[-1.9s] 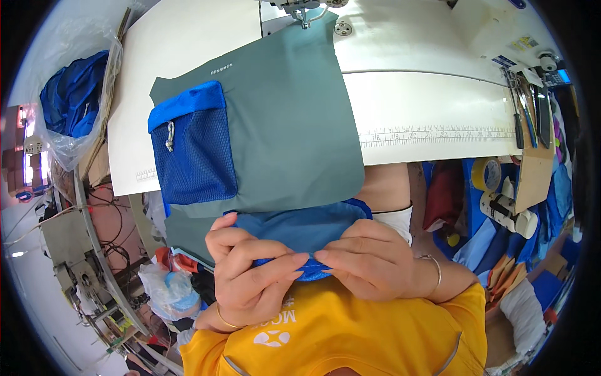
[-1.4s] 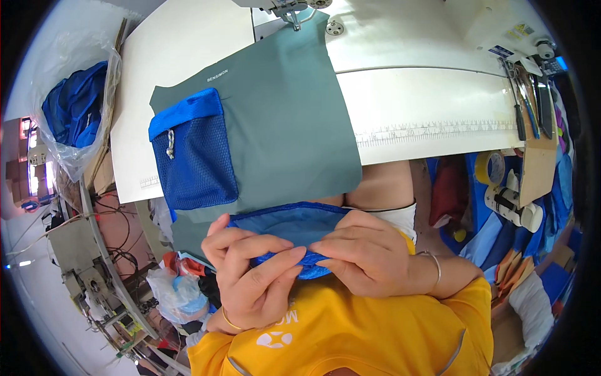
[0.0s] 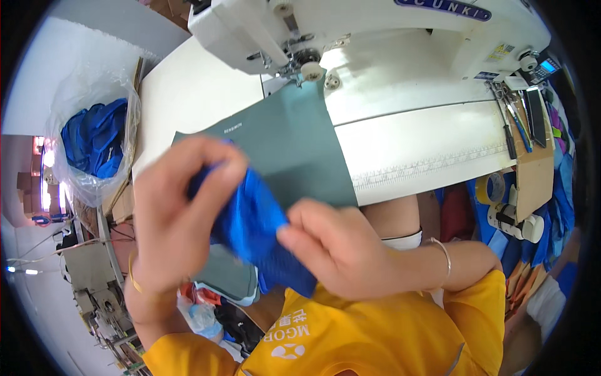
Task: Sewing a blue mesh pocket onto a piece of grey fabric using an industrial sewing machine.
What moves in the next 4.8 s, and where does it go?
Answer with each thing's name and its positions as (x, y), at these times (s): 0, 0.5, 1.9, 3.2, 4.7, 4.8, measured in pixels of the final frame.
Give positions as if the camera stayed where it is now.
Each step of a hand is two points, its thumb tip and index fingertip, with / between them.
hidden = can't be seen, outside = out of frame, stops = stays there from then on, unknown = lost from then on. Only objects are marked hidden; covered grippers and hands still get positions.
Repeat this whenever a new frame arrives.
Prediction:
blue mesh pocket: (263, 233) (270, 202) (281, 186) (280, 172) (259, 150) (260, 147)
grey fabric panel with one sewn pocket: (277, 164) (277, 164) (277, 152) (272, 153) (236, 143) (236, 139)
left hand: (236, 171)/(236, 169) (296, 131)/(297, 128) (297, 133)/(298, 121) (307, 148)/(312, 126) (290, 127)/(290, 103) (296, 143)/(293, 111)
right hand: (276, 244)/(293, 241) (310, 167)/(318, 182) (310, 151)/(317, 170) (330, 120)/(320, 106) (330, 103)/(340, 102) (325, 99)/(330, 99)

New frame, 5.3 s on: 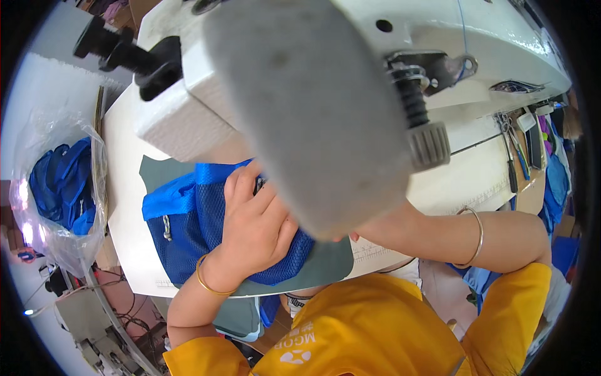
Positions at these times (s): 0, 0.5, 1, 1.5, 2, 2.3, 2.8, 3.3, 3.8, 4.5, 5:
blue mesh pocket: (258, 224) (263, 217) (263, 209) (266, 209) (263, 205) (263, 205) (261, 212) (264, 212) (265, 209) (263, 197) (258, 184)
grey fabric panel with one sewn pocket: (244, 224) (242, 220) (240, 215) (241, 217) (240, 216) (241, 217) (242, 218) (245, 219) (245, 216) (242, 209) (239, 198)
left hand: (284, 211)/(299, 180) (307, 198)/(300, 163) (313, 200)/(307, 165) (314, 199)/(309, 164) (314, 196)/(306, 163) (313, 195)/(304, 162) (307, 226)/(316, 208) (296, 208)/(306, 173) (304, 211)/(311, 174) (310, 203)/(309, 170) (303, 188)/(302, 157)
right hand: (319, 192)/(320, 202) (314, 188)/(320, 205) (346, 164)/(345, 165) (360, 173)/(355, 173) (333, 164)/(333, 155) (331, 168)/(332, 138) (332, 189)/(338, 188) (316, 192)/(318, 207) (316, 197)/(325, 213) (351, 199)/(333, 187) (343, 183)/(327, 171)

